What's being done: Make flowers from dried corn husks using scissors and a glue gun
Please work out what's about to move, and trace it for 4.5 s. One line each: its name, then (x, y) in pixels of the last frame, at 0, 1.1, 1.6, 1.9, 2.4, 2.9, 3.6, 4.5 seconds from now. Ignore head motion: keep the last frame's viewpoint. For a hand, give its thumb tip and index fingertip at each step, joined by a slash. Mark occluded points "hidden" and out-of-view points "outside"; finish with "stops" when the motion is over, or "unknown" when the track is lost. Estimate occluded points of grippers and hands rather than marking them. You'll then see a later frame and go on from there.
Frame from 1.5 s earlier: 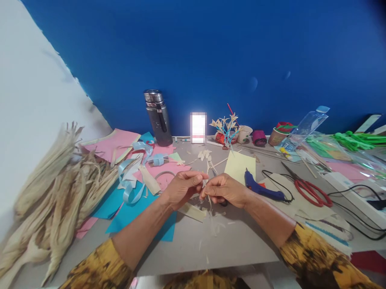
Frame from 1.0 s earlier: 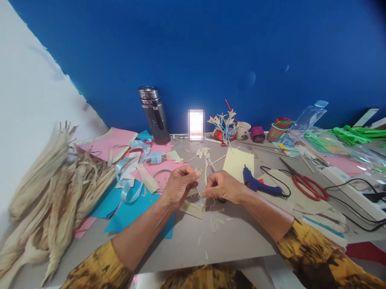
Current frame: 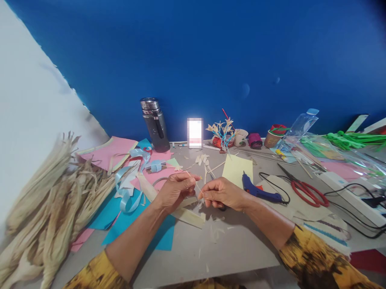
thin corn husk strip: (197, 186) (204, 192) (208, 191) (206, 192) (206, 185) (205, 184) (204, 188) (204, 190)
left hand: (197, 179)/(196, 184) (204, 187)/(206, 187) (186, 168)/(184, 173) (197, 182)/(203, 180) (203, 188)/(199, 191) (204, 186)/(201, 186) (204, 187)/(200, 186) (201, 186)/(203, 193)
right hand: (201, 197)/(199, 200) (201, 199)/(207, 203) (204, 186)/(209, 191) (204, 189)/(207, 193) (207, 181)/(208, 183) (207, 181)/(207, 184) (205, 186)/(205, 189) (205, 195)/(205, 192)

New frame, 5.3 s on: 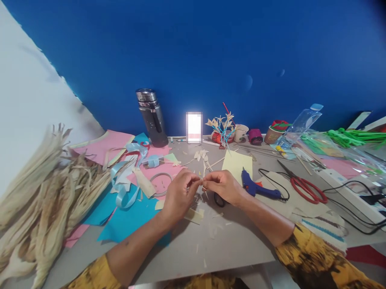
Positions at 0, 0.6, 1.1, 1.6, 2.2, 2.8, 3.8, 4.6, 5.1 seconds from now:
thin corn husk strip: (201, 184) (201, 185) (199, 186) (201, 184) (200, 185) (198, 187) (204, 193) (202, 183) (203, 184)
left hand: (199, 180)/(199, 185) (198, 182)/(199, 184) (198, 177)/(197, 182) (205, 182)/(204, 188) (203, 179)/(199, 184) (198, 175)/(195, 180) (205, 179)/(198, 185) (198, 181)/(201, 169) (199, 182)/(202, 186)
right hand: (203, 184)/(203, 189) (206, 185)/(206, 190) (199, 188)/(202, 191) (202, 181)/(204, 191) (198, 190)/(200, 193) (197, 189)/(198, 194) (199, 186)/(203, 194) (203, 183)/(204, 189) (206, 185)/(207, 194)

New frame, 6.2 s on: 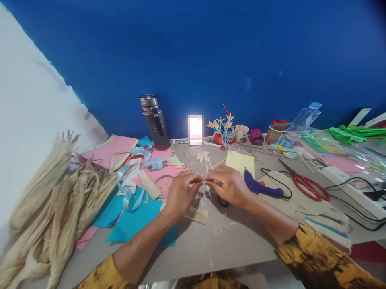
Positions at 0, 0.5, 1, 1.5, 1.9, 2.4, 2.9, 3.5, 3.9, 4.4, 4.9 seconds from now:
thin corn husk strip: (204, 183) (205, 182) (206, 183) (204, 181) (206, 183) (208, 184) (208, 191) (208, 186) (209, 190) (208, 189) (208, 185)
left hand: (199, 182)/(203, 185) (206, 185)/(204, 179) (208, 185)/(204, 182) (205, 179)/(203, 183) (208, 183)/(201, 178) (211, 186)/(210, 190) (211, 190)/(206, 193) (210, 186)/(207, 189) (211, 190)/(205, 191) (211, 188)/(205, 191) (210, 185)/(205, 189)

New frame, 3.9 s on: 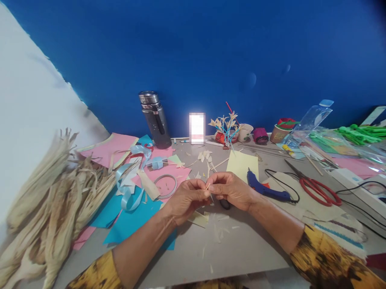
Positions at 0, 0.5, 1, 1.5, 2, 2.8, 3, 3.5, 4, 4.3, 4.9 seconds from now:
thin corn husk strip: (210, 193) (210, 191) (209, 187) (192, 173) (202, 181) (211, 188) (212, 186) (215, 185) (211, 180) (214, 179) (219, 190)
left hand: (212, 193)/(205, 194) (213, 190)/(206, 194) (211, 188)/(206, 191) (196, 173)/(191, 180) (202, 176)/(196, 181) (213, 187)/(206, 191) (215, 188)/(209, 192) (209, 179)/(201, 189) (212, 180)/(205, 183) (215, 183)/(208, 187) (221, 191)/(219, 195)
right hand: (208, 189)/(210, 189) (208, 190)/(209, 188) (207, 184)/(208, 184) (206, 191)/(207, 191) (207, 184)/(208, 187) (213, 187)/(210, 191) (216, 190)/(217, 194) (227, 197)/(218, 199) (214, 183)/(211, 182) (217, 179)/(215, 180) (220, 186)/(218, 189)

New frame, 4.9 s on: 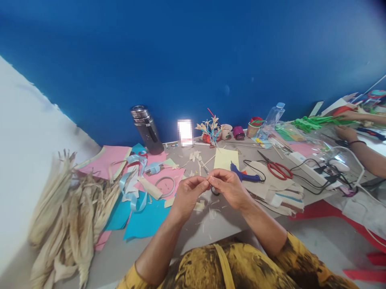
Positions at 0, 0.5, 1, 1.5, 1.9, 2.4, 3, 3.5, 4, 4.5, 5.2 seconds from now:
blue glue gun: (240, 175) (240, 175) (240, 175) (240, 175) (240, 175) (253, 159) (286, 150) (279, 134) (245, 168) (248, 161) (241, 171)
left hand: (210, 182)/(210, 185) (215, 186)/(214, 195) (211, 183)/(210, 187) (212, 183)/(210, 188) (213, 180)/(213, 186) (224, 177)/(226, 182) (226, 174)/(227, 180) (224, 175)/(225, 180) (225, 175)/(227, 178) (230, 179)/(233, 181) (227, 178)/(228, 182)
right hand: (209, 179)/(208, 181) (214, 183)/(211, 188) (209, 182)/(210, 183) (211, 179)/(210, 181) (246, 178)/(244, 173) (255, 165)/(253, 167) (287, 157)/(274, 155) (277, 150)/(270, 140) (254, 173)/(246, 166) (253, 168)/(247, 159) (248, 176)/(244, 171)

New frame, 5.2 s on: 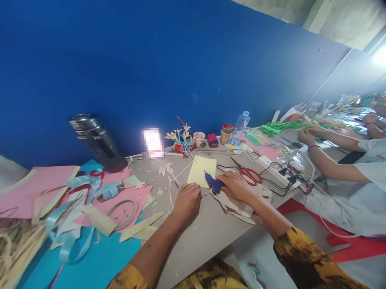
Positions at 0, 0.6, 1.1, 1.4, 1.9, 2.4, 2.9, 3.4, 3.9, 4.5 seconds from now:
thin corn husk strip: hidden (192, 182) (170, 187) (147, 183) (144, 191) (144, 190) (151, 191) (151, 191) (152, 191) (154, 189)
blue glue gun: (213, 184) (219, 175) (212, 184) (209, 188) stops
small corn husk petal: hidden hidden hidden hidden (163, 171) (164, 169) (153, 182) (154, 186) (151, 181) (155, 181)
left hand: (199, 193)/(202, 197) (194, 182)/(195, 185) (184, 185)/(181, 187) (151, 185)/(150, 187) (146, 187)/(145, 188) (147, 188)/(147, 188) (154, 188)/(151, 189) (156, 188)/(154, 190) (153, 189)/(149, 189) (154, 188)/(151, 188)
right hand: (222, 187)/(218, 182) (228, 181)/(220, 174) (221, 187)/(216, 181) (221, 178)/(216, 176) (163, 174)/(168, 173) (167, 172)/(168, 173) (154, 187)/(158, 187) (152, 185)/(157, 189) (153, 187)/(155, 183) (153, 186)/(160, 185)

